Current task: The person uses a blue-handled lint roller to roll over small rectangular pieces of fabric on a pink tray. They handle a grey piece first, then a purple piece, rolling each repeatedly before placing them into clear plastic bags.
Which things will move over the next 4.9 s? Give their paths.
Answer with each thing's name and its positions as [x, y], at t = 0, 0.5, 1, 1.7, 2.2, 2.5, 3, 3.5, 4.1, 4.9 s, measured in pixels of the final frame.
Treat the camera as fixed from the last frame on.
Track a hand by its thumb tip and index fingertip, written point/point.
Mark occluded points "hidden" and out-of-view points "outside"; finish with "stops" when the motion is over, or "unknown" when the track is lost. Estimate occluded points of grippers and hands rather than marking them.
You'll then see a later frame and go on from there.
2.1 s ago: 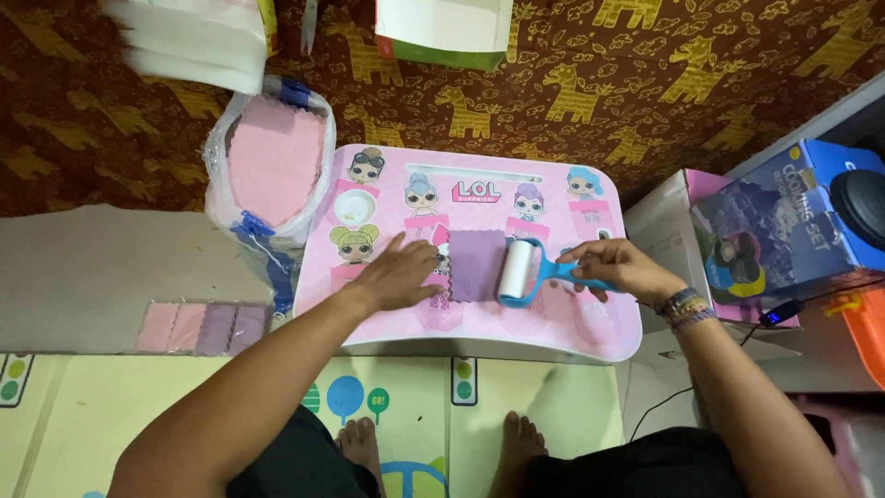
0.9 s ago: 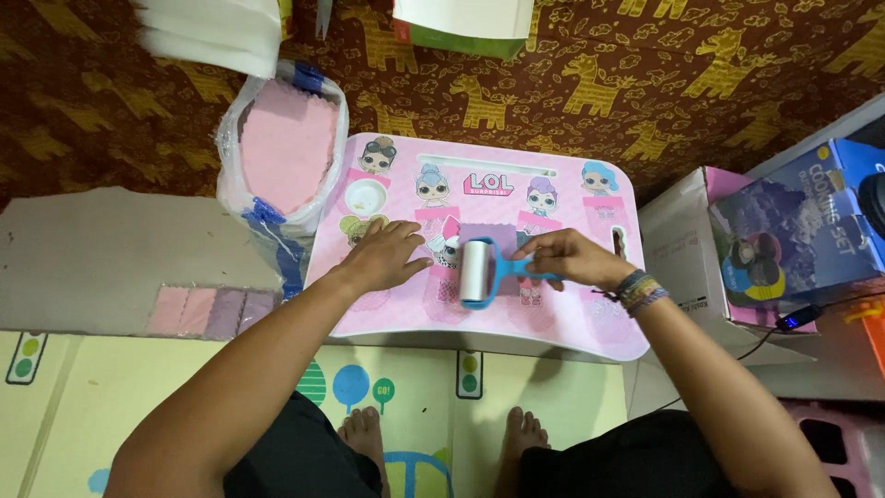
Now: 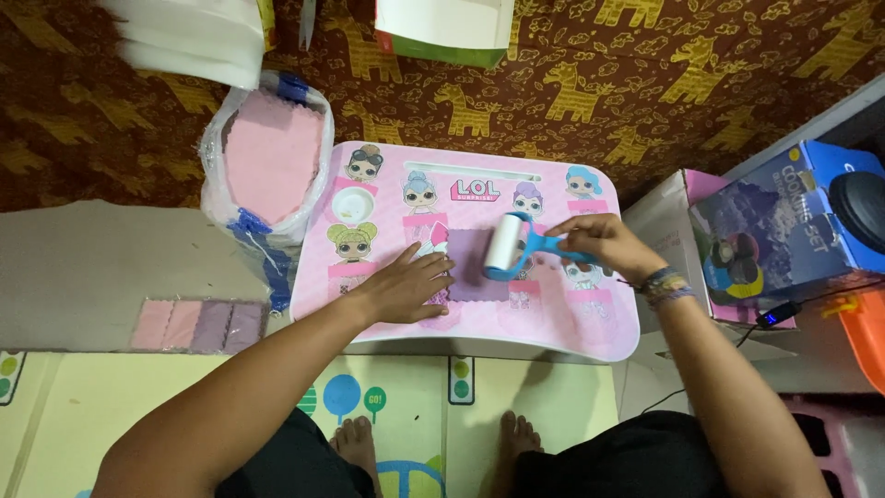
blue-handled lint roller: [524, 246] [526, 251] [484, 248] [485, 270] [479, 270] [518, 277] [498, 262] [491, 245] [483, 232] [521, 250]
left hand: [445, 312]/[449, 283] [445, 309]/[451, 281] [431, 283]/[424, 255] [422, 266]/[414, 247] [419, 267]/[412, 247] [433, 288]/[438, 265] [436, 297]/[431, 284] [422, 274]/[423, 265] [431, 301]/[436, 284] [459, 341]/[476, 303]
right hand: [562, 243]/[551, 234] [559, 245]/[547, 239] [515, 244]/[504, 237] [516, 267]/[504, 258] [509, 268]/[498, 259] [551, 274]/[540, 266] [527, 259]/[516, 252] [523, 244]/[512, 236] [512, 232]/[503, 224] [551, 254]/[545, 248]

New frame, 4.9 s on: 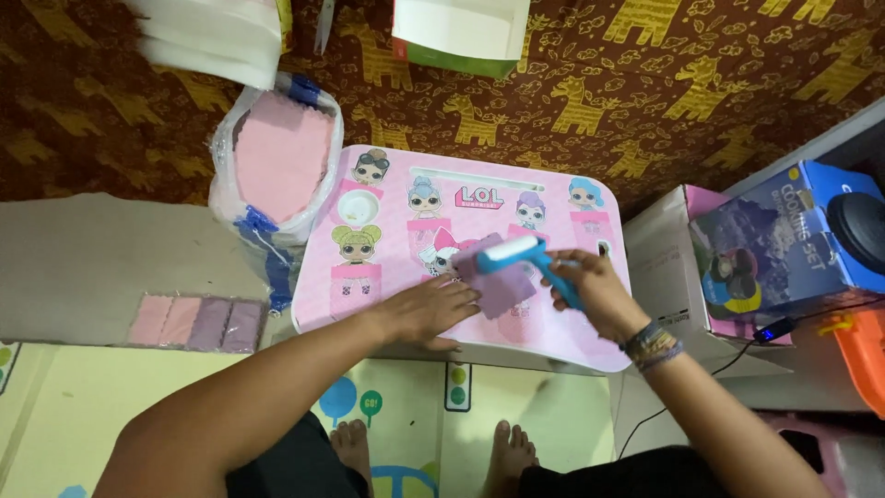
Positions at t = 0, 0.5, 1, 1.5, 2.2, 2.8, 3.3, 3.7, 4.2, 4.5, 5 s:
blue-handled lint roller: [523, 260] [508, 248] [519, 262] [509, 250] [541, 292] [516, 249] [548, 292] [550, 293] [520, 249] [507, 233] [533, 207]
left hand: [458, 349]/[476, 311] [457, 347]/[474, 308] [453, 345]/[470, 307] [455, 344]/[468, 306] [452, 342]/[467, 308] [453, 340]/[467, 305] [455, 338]/[469, 305] [454, 338]/[466, 306] [456, 337]/[469, 304] [446, 317]/[456, 282] [439, 315]/[447, 266]
right hand: [552, 266]/[546, 259] [525, 256]/[523, 249] [545, 266]/[540, 259] [533, 266]/[527, 255] [573, 301]/[565, 292] [543, 263]/[537, 255] [581, 304]/[573, 295] [583, 300]/[575, 291] [544, 261]/[539, 252] [522, 247]/[517, 250] [556, 189]/[547, 204]

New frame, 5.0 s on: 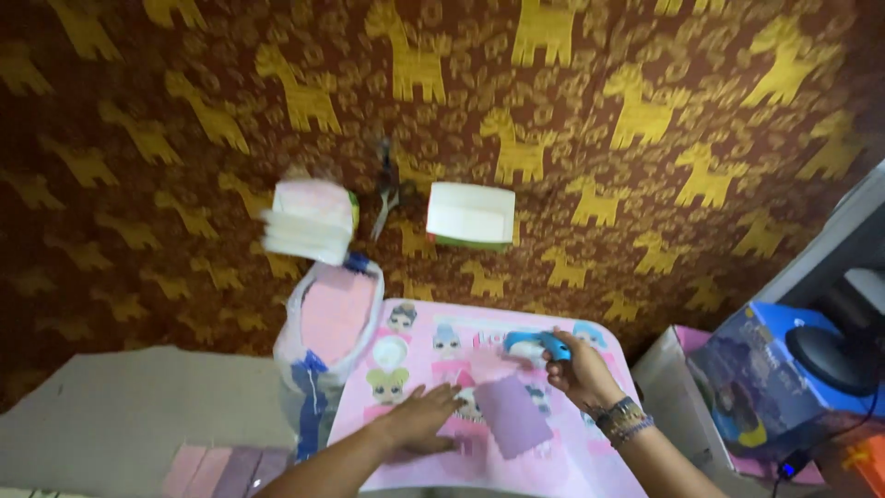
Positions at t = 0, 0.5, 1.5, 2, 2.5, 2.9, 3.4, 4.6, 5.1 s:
blue-handled lint roller: [539, 346] [487, 217] [470, 243] stops
purple fabric piece: [513, 415] [513, 415] [513, 415] [506, 412] [508, 454] [507, 467] [509, 450] stops
left hand: [463, 449]/[469, 401] [452, 447]/[462, 401] [454, 446]/[464, 399] [461, 441]/[474, 412] outside/[491, 465] outside/[494, 468] [489, 463]/[485, 417] [489, 456]/[484, 419] [494, 452]/[489, 437]
right hand: [556, 329]/[550, 342] [483, 255]/[475, 245] [476, 254]/[463, 280] [514, 421]/[512, 375] outside/[518, 453] outside/[520, 475] [533, 458]/[533, 432] [534, 455]/[534, 435] [527, 453]/[527, 450]

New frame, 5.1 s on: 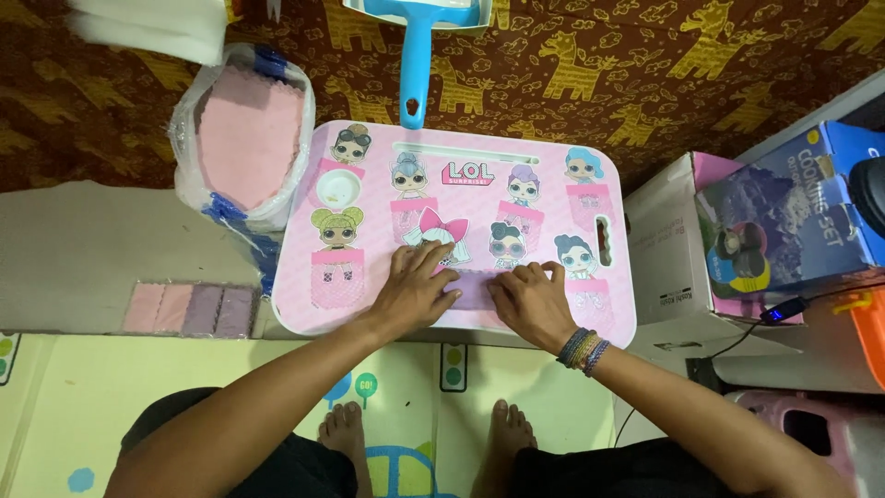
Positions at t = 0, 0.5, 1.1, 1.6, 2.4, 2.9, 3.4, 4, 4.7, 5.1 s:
blue-handled lint roller: [418, 33] [418, 33] [418, 33] outside [483, 275] [476, 245] [507, 266] [485, 278] [495, 224] [483, 272]
purple fabric piece: [473, 290] [470, 277] [465, 275] [444, 273] stops
left hand: [458, 292]/[455, 277] [463, 319]/[462, 286] [439, 337]/[453, 290] [436, 319]/[450, 297] [429, 343]/[452, 301] [430, 337]/[448, 300] [396, 294]/[409, 256] [393, 291]/[396, 257] [433, 311]/[436, 306] [469, 356]/[487, 320]
right hand: [495, 291]/[495, 287] [465, 274]/[464, 246] [469, 109]/[438, 130] [436, 35]/[414, 46] [494, 305]/[504, 283] [484, 271]/[491, 249] [541, 281]/[527, 262] [515, 290]/[500, 273] [514, 250]/[515, 223] [497, 299]/[503, 277]

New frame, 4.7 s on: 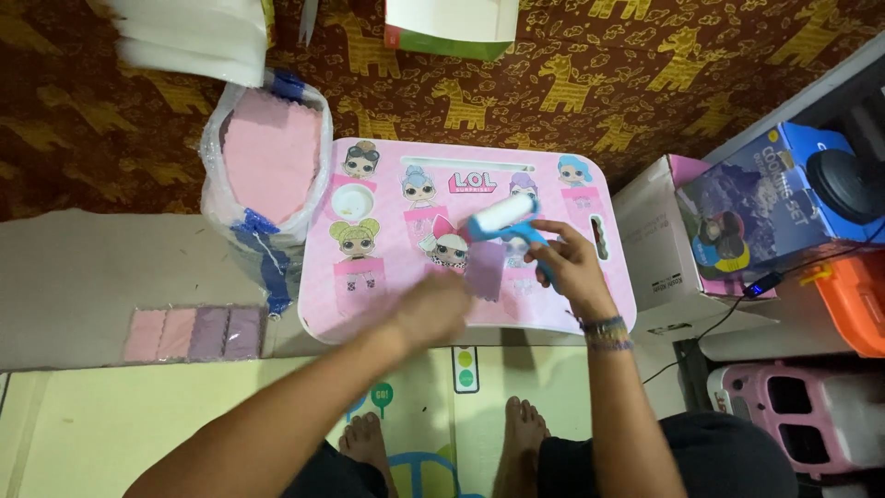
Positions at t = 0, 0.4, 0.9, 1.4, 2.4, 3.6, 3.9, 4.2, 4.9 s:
blue-handled lint roller: [513, 225] [506, 270] [495, 255] [498, 243] [493, 243] [499, 264] [496, 251] [494, 246] [492, 239]
left hand: [456, 312]/[458, 308] [494, 352]/[507, 316] [485, 365]/[504, 324] [482, 354]/[504, 321] [485, 354]/[505, 322] [480, 366]/[503, 326] [486, 351]/[502, 326] [487, 348]/[503, 326] [437, 333]/[449, 300]
right hand: [534, 247]/[532, 224] [524, 293]/[525, 273] [506, 278]/[508, 260] [516, 266]/[517, 248] [507, 263]/[508, 247] [511, 281]/[513, 268] [504, 269]/[509, 255] [502, 263]/[507, 248] [493, 253]/[488, 265]

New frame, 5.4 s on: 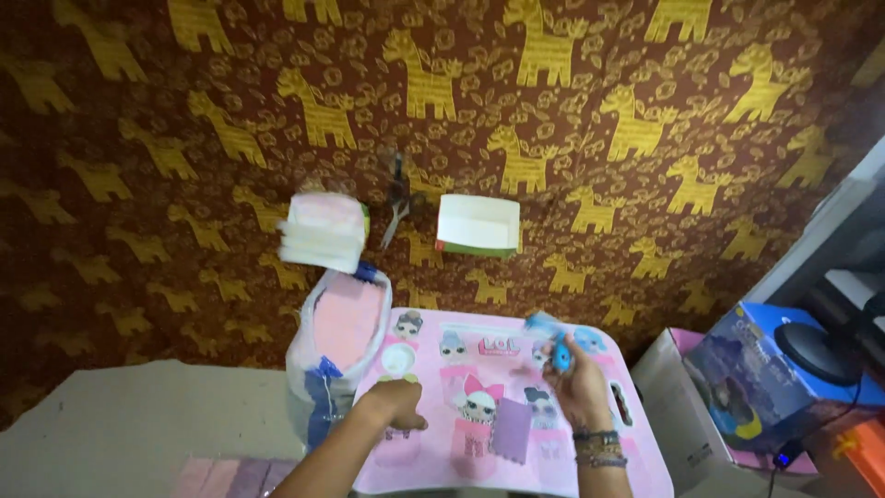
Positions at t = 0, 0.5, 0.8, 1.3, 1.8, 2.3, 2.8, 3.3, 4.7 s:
blue-handled lint roller: [552, 340] [484, 229] [480, 248] stops
small clear plastic bag: hidden hidden hidden hidden hidden hidden [342, 263] [522, 407] [505, 411]
left hand: [425, 429]/[408, 409] [426, 422]/[411, 405] [425, 421]/[408, 406] [419, 408]/[408, 398] [372, 281]/[377, 273] [304, 244]/[317, 213] [347, 273]/[347, 279] [513, 441]/[517, 446] [485, 393]/[495, 397]
right hand: [568, 336]/[556, 337] [485, 259]/[472, 250] [487, 261]/[475, 277] [554, 378]/[567, 402] [572, 416]/[576, 411] [569, 403]/[584, 416] [573, 416]/[577, 416] [530, 384]/[522, 385] [562, 340]/[526, 367]

